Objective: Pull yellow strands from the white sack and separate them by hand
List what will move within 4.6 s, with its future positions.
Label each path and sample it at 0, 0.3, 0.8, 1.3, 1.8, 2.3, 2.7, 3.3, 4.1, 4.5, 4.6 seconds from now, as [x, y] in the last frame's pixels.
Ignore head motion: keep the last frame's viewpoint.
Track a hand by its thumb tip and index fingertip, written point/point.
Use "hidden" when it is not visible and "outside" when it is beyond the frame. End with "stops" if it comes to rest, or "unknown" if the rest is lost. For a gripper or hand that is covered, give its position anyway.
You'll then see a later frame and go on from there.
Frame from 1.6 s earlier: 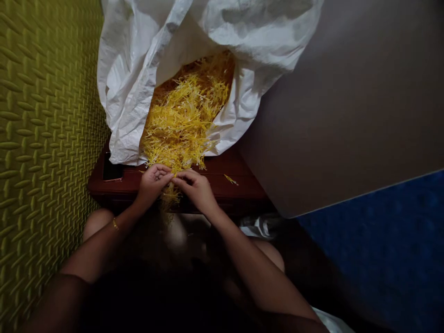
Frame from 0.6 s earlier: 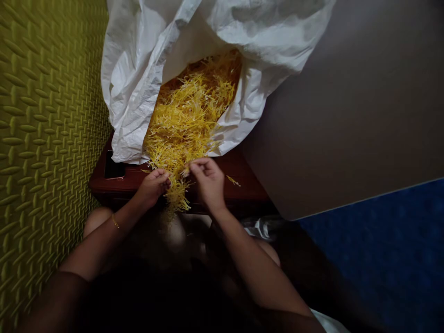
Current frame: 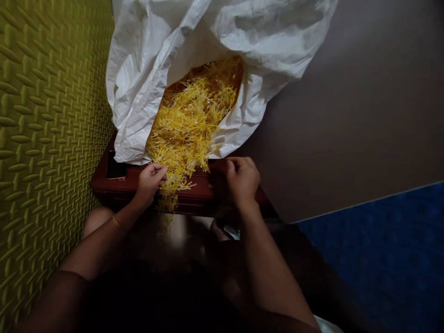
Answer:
tangled bunch of yellow strands: [171, 188] [170, 191] [172, 191] [173, 191] [175, 190] [172, 190] [171, 192] [175, 193] [172, 191] [174, 196] [177, 196]
left hand: [169, 168]/[165, 170] [172, 171]/[169, 172] [176, 177]/[174, 175] [175, 177]/[175, 181] [171, 172]/[168, 177] [171, 170]/[167, 175] [174, 174]/[172, 175] [180, 180]/[173, 175] [176, 181]/[176, 183] [180, 182]/[179, 184] [181, 182]/[180, 184]
right hand: [225, 164]/[221, 162] [176, 178]/[176, 180] [177, 178]/[178, 176] [177, 178]/[178, 179] [209, 160]/[210, 159] [232, 165]/[229, 160] [175, 178]/[175, 178] [180, 176]/[180, 175] [177, 178]/[176, 178] [182, 176]/[183, 177] [192, 169]/[192, 170]

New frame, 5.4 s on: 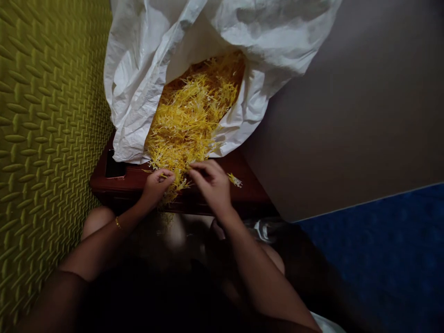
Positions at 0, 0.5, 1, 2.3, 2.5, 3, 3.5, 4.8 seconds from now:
right hand: [195, 170]/[191, 166] [179, 177]/[178, 178] [178, 179]/[174, 177] [212, 165]/[207, 162] [179, 180]/[178, 173] [178, 178]/[178, 174] [172, 182]/[174, 174] [198, 165]/[198, 166]

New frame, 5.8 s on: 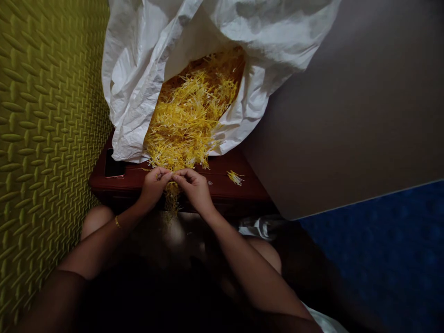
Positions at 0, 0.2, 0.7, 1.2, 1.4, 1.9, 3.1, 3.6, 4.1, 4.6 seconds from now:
tangled bunch of yellow strands: [171, 191] [174, 191] [182, 192] [174, 187] [178, 189] [176, 189] [176, 188] [174, 192] [176, 192] [178, 190]
left hand: [173, 173]/[170, 177] [175, 174]/[172, 177] [175, 169]/[172, 176] [169, 165]/[167, 172] [166, 164]/[164, 170] [166, 165]/[164, 171] [177, 180]/[175, 172] [176, 178]/[175, 179] [173, 175]/[172, 176] [176, 181]/[175, 181]
right hand: [173, 176]/[174, 178] [177, 175]/[177, 178] [193, 168]/[194, 169] [242, 168]/[239, 166] [241, 170]/[236, 168] [219, 162]/[216, 159] [188, 170]/[187, 170] [179, 175]/[180, 165] [183, 171]/[181, 165] [184, 170]/[183, 170]

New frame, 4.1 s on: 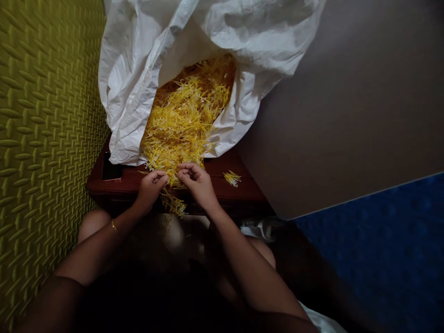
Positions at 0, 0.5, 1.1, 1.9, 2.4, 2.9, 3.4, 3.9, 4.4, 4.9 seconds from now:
left hand: [170, 178]/[169, 178] [173, 183]/[172, 183] [171, 180]/[169, 181] [170, 179]/[169, 182] [169, 179]/[168, 182] [171, 180]/[170, 185] [175, 179]/[173, 182] [173, 179]/[173, 182] [173, 181]/[173, 187] [165, 173]/[164, 175]
right hand: [179, 174]/[178, 168] [180, 173]/[179, 173] [173, 178]/[174, 177] [173, 178]/[174, 179] [172, 179]/[171, 180] [185, 170]/[188, 171] [183, 173]/[181, 167] [177, 178]/[177, 178] [212, 163]/[209, 164] [232, 170]/[231, 168]

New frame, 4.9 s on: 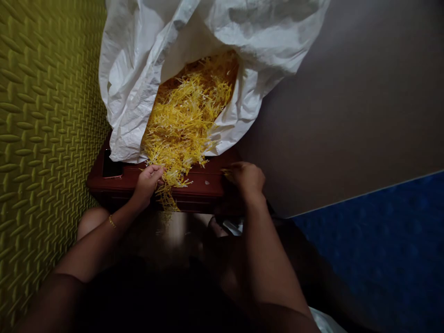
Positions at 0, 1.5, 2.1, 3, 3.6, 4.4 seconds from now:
right hand: [232, 168]/[231, 166] [174, 180]/[168, 169] [180, 171]/[177, 169] [172, 177]/[169, 177] [174, 178]/[170, 178] [198, 161]/[200, 162]

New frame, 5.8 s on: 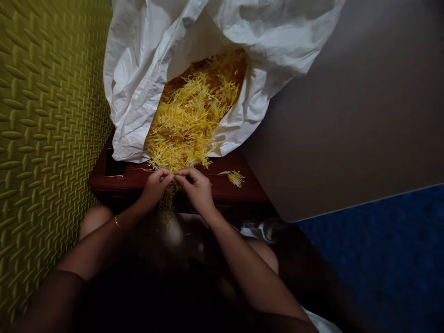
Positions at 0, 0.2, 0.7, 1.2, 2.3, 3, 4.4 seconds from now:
left hand: [175, 176]/[172, 179] [174, 174]/[170, 178] [166, 167]/[164, 172] [166, 168]/[164, 172] [171, 169]/[167, 174] [179, 179]/[171, 176] [178, 179]/[176, 178]
right hand: [177, 176]/[176, 176] [181, 172]/[182, 172] [236, 163]/[234, 161] [236, 172]/[234, 170] [183, 175]/[184, 165] [186, 173]/[182, 170] [181, 177]/[179, 179]

